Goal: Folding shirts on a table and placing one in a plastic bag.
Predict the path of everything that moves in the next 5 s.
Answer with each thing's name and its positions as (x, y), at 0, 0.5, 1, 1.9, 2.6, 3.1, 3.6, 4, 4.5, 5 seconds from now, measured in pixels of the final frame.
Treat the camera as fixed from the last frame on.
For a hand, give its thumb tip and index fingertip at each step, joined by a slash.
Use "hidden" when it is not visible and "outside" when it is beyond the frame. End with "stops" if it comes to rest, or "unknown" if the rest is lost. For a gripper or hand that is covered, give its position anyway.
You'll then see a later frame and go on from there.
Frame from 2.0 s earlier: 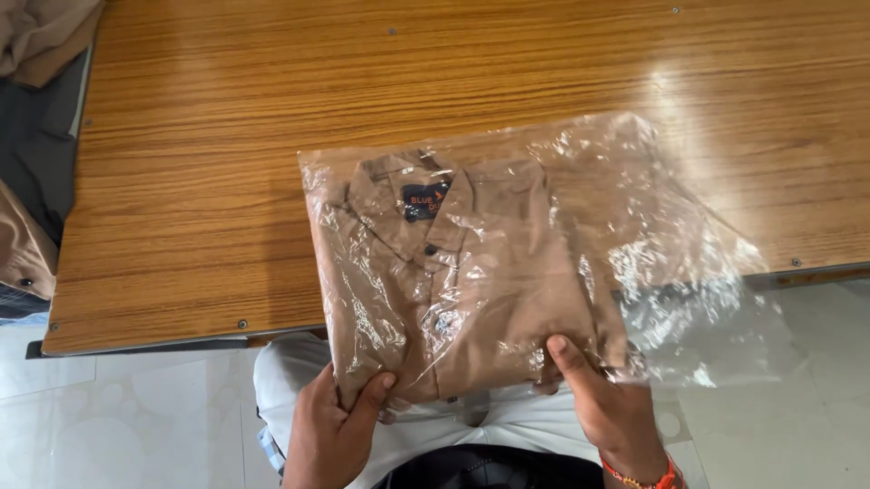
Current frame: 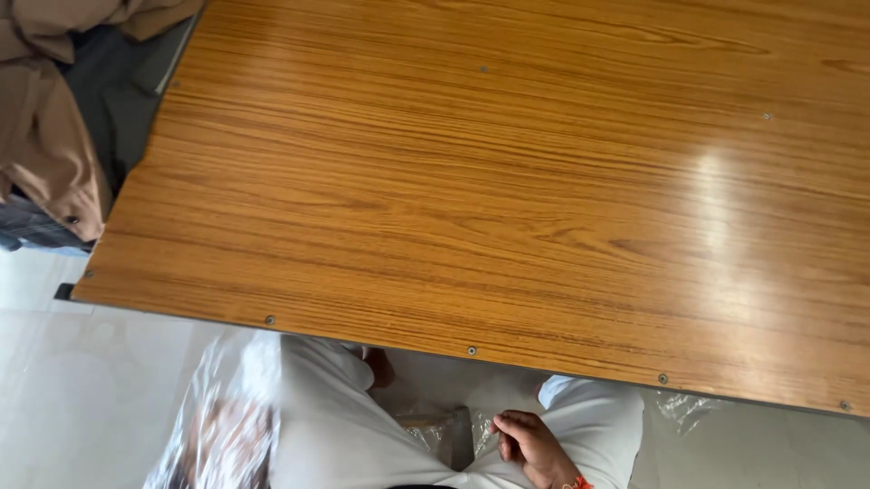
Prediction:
navy blue shirt: hidden hidden hidden hidden outside outside (375, 88) (443, 71) (451, 177) (478, 211)
right hand: (499, 415)/(494, 428) (498, 408)/(492, 421) (497, 402)/(495, 413) (500, 398)/(493, 406) (498, 401)/(492, 404) (497, 397)/(491, 400) (492, 397)/(486, 402) (490, 397)/(484, 404) (486, 398)/(479, 405) (482, 407)/(475, 410)

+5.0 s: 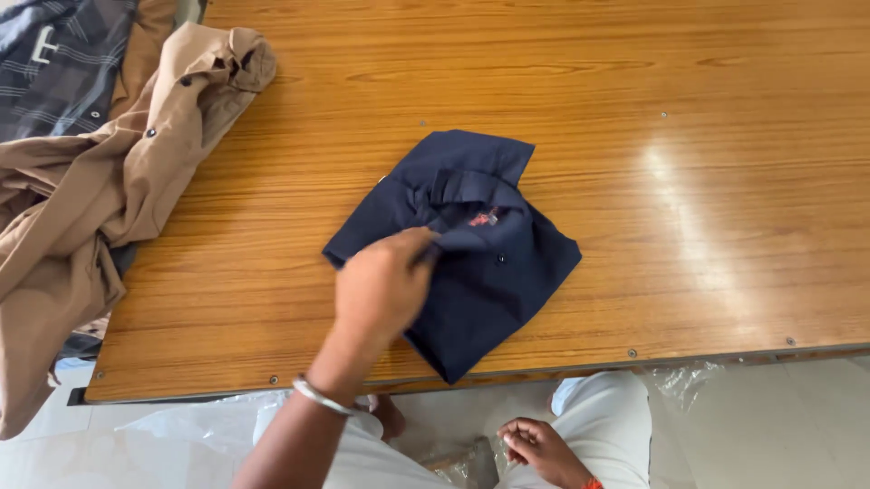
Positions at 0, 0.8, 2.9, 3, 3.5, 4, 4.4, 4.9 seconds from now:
navy blue shirt: (455, 251) (412, 286) (464, 301) (463, 300) (481, 324) (444, 236) (433, 247) (437, 249)
left hand: (436, 253)/(427, 224) (366, 353)/(340, 284) outside outside/(190, 456) (337, 300)/(302, 238) (298, 194)/(270, 152) (293, 209)/(267, 149) (303, 194)/(316, 181)
right hand: (505, 434)/(499, 439) (477, 376)/(510, 297) (606, 320)/(613, 282) (608, 318)/(614, 281) (631, 293)/(673, 247) (565, 169)/(595, 138) (581, 221)/(594, 169) (608, 178)/(625, 151)

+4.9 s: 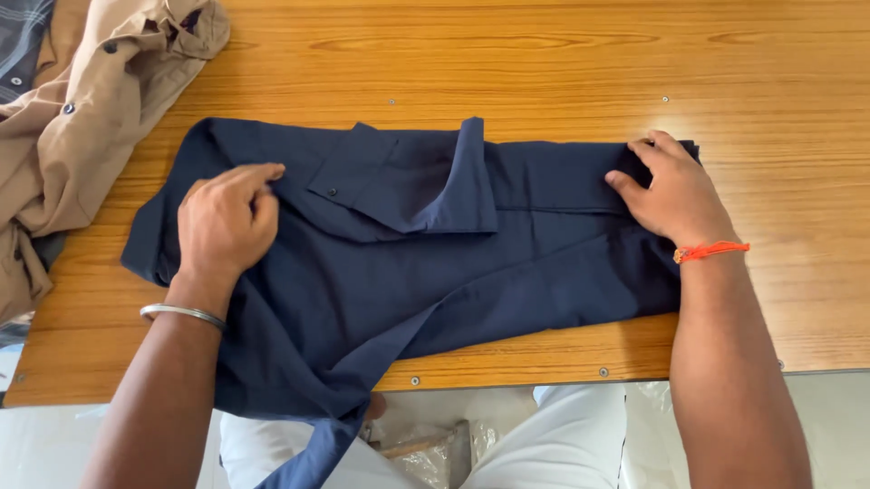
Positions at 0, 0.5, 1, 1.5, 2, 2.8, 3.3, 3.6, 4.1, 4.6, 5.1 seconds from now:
navy blue shirt: (415, 251) (421, 261) (430, 262) (426, 253) (434, 227) (444, 268) (412, 227) (411, 208) (423, 207) (447, 274) (446, 269)
left hand: (262, 188)/(279, 172) (349, 199)/(324, 186) (459, 168)/(458, 24) (310, 121)/(305, 127) (262, 13)/(275, 28) (370, 259)/(359, 195) (296, 148)/(258, 113) (293, 129)/(258, 96) (293, 121)/(255, 89) (322, 174)/(282, 128) (284, 179)/(230, 146)
right hand: (610, 177)/(633, 145) (607, 173)/(632, 141) (610, 174)/(632, 143) (606, 174)/(626, 155) (619, 162)/(650, 177) (640, 226)/(666, 236) (576, 208)/(582, 163) (570, 287)/(552, 240) (640, 280)/(658, 268) (716, 414)/(719, 401) (619, 196)/(645, 146)

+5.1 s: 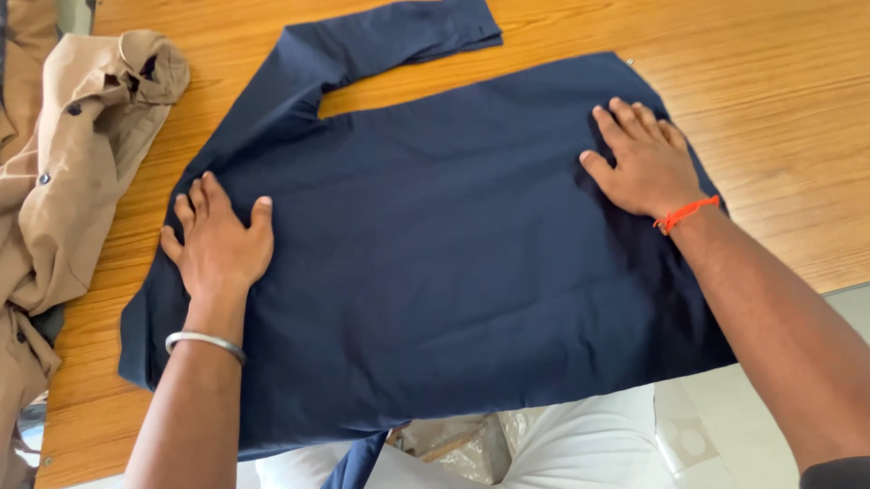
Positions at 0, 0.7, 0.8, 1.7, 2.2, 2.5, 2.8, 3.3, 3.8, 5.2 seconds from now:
navy blue shirt: (435, 258) (417, 175) (419, 181) (421, 227) (419, 229) (426, 229) (426, 227) (446, 230) (446, 242) (445, 223)
left hand: (261, 200)/(201, 177) (250, 105)/(203, 80) (249, 99)/(202, 74) (244, 149)/(176, 113) (244, 332)/(197, 292) (246, 399)/(200, 349) (238, 450)/(230, 419) (241, 438)/(251, 418) (251, 424)/(265, 418) (126, 316)/(154, 320)
right hand: (586, 157)/(602, 106) (553, 78)/(566, 44) unknown

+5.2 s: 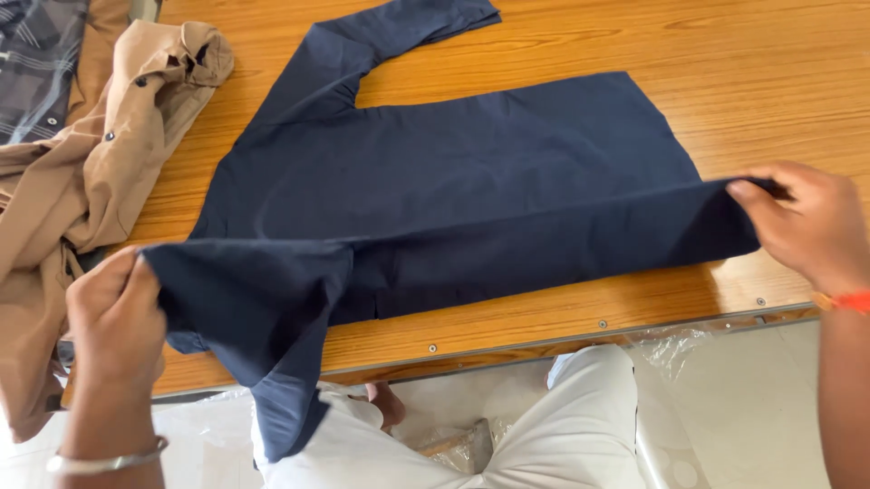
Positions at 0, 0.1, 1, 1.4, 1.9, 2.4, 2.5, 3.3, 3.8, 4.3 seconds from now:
navy blue shirt: (449, 211) (452, 208) (440, 213) (433, 237) (434, 243) (450, 238) (444, 231) (440, 260) (442, 260) (447, 239)
left hand: (154, 256)/(177, 264) (180, 230)/(202, 242) (227, 240)/(225, 239) (220, 264)/(217, 261) (203, 176)/(184, 152) (287, 113)/(269, 102) (265, 89)/(243, 82) (181, 247)/(171, 238) (231, 289)/(205, 260) (246, 249)/(217, 213)
right hand: (733, 187)/(738, 179) (703, 177)/(708, 168) (641, 183)/(650, 143) (648, 214)/(654, 176) (647, 168)/(660, 114) (583, 99)/(579, 86) (593, 88)/(593, 79) (656, 195)/(656, 189) (636, 215)/(636, 173) (640, 227)/(648, 184)

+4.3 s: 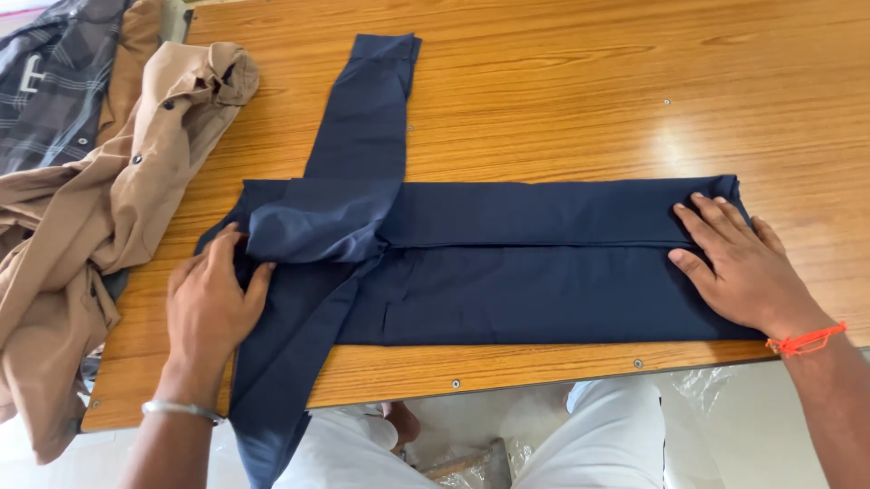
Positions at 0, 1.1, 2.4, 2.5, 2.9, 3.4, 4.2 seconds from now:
navy blue shirt: (469, 261) (464, 258) (476, 267) (479, 266) (472, 273) (473, 280) (467, 275)
left hand: (267, 272)/(238, 235) (330, 408)/(295, 342) (343, 273)/(315, 233) (336, 269)/(317, 239) (326, 269)/(314, 242) (423, 280)/(429, 249) (420, 250)/(409, 214)
right hand: (674, 255)/(682, 209) (680, 248)/(687, 212) (657, 474)/(643, 432) (683, 468)/(671, 426) (688, 464)/(680, 425) (808, 423)/(805, 356) (756, 239)/(752, 213)

